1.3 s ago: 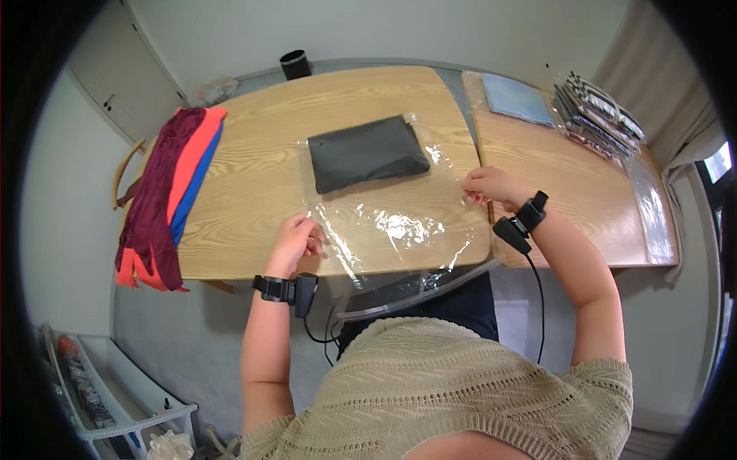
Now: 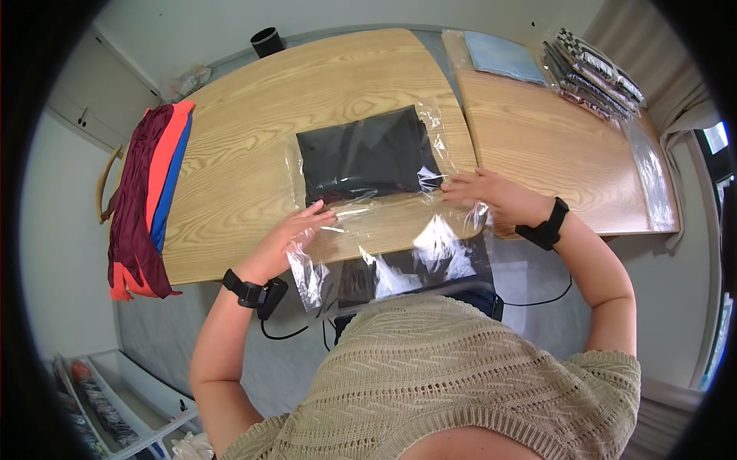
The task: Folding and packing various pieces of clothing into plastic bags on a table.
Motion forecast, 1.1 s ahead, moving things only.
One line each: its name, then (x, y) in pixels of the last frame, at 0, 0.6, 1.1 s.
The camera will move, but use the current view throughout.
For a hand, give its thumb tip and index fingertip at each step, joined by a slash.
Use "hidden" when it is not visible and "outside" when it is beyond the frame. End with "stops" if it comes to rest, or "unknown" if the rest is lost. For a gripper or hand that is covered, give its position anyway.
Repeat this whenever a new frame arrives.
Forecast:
left hand: (322, 244)/(334, 221) (286, 200)/(301, 229) (291, 203)/(302, 229)
right hand: (468, 212)/(448, 197) (467, 179)/(463, 209) (479, 186)/(474, 204)

